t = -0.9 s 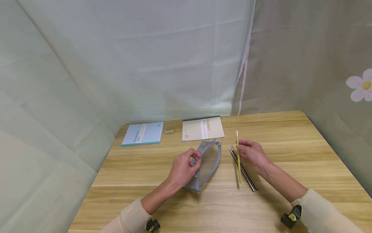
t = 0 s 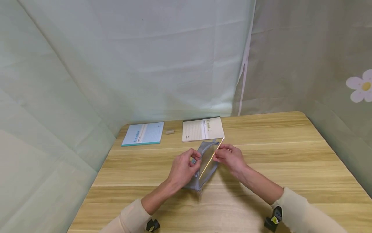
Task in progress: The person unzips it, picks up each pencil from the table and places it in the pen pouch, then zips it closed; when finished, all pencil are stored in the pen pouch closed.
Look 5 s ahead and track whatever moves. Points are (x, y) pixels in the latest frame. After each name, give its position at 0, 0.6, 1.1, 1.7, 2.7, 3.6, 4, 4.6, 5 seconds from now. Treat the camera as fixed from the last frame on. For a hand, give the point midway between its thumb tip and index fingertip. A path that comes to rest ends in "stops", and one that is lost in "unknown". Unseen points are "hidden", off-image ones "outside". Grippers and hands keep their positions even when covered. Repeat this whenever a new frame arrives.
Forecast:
right hand: (211, 150) (206, 156) (204, 157) (210, 154) (233, 154) (233, 159) (235, 159) (237, 156) (234, 154)

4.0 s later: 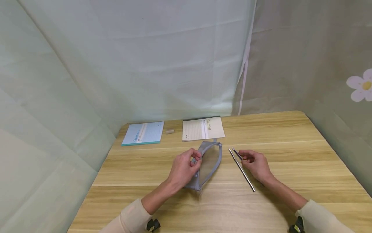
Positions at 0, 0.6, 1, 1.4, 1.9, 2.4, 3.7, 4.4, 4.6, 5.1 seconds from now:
purple pencil: (248, 167) (247, 166) (247, 166) (241, 165) (224, 161) (213, 159) (207, 161) hidden hidden hidden
right hand: (235, 158) (237, 156) (234, 154) (229, 152) (221, 149) (213, 150) (204, 156) (220, 147) (226, 146) (230, 155)

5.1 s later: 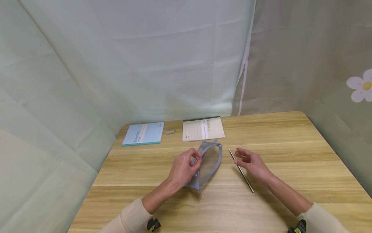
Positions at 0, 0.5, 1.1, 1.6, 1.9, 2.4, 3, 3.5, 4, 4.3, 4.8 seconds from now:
dark silver pencil: (241, 171) (241, 171) (242, 168) (239, 162) (239, 160) (244, 164) (227, 158) (218, 160) (212, 165) (209, 163) hidden
right hand: (230, 155) (230, 161) (233, 160) (234, 159) (233, 158) (230, 153) (223, 149) (216, 152) (209, 158) (205, 160) (203, 158)

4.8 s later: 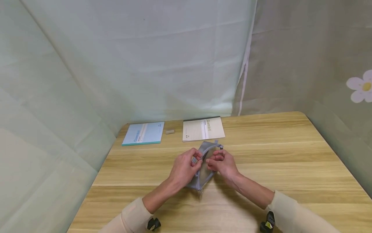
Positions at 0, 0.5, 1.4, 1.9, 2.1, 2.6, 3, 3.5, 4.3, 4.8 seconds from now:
left hand: (195, 160) (195, 160) (197, 161) (199, 169) (198, 174) (197, 187) (197, 186) (198, 186) (197, 188) (197, 190)
right hand: (204, 158) (198, 175) (192, 192) (194, 190) (195, 188) (197, 187) stops

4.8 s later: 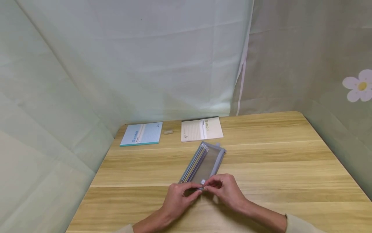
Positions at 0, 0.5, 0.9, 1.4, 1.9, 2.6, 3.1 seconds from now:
gray mesh pen pouch: (203, 166) (205, 166) (205, 166) (205, 166) (210, 170) (212, 168) (212, 164)
left hand: (196, 191) (197, 192) (197, 192) (195, 190) (188, 190) (179, 182) (177, 175)
right hand: (197, 190) (200, 190) (201, 189) (205, 184) (226, 171) (238, 169) (240, 170)

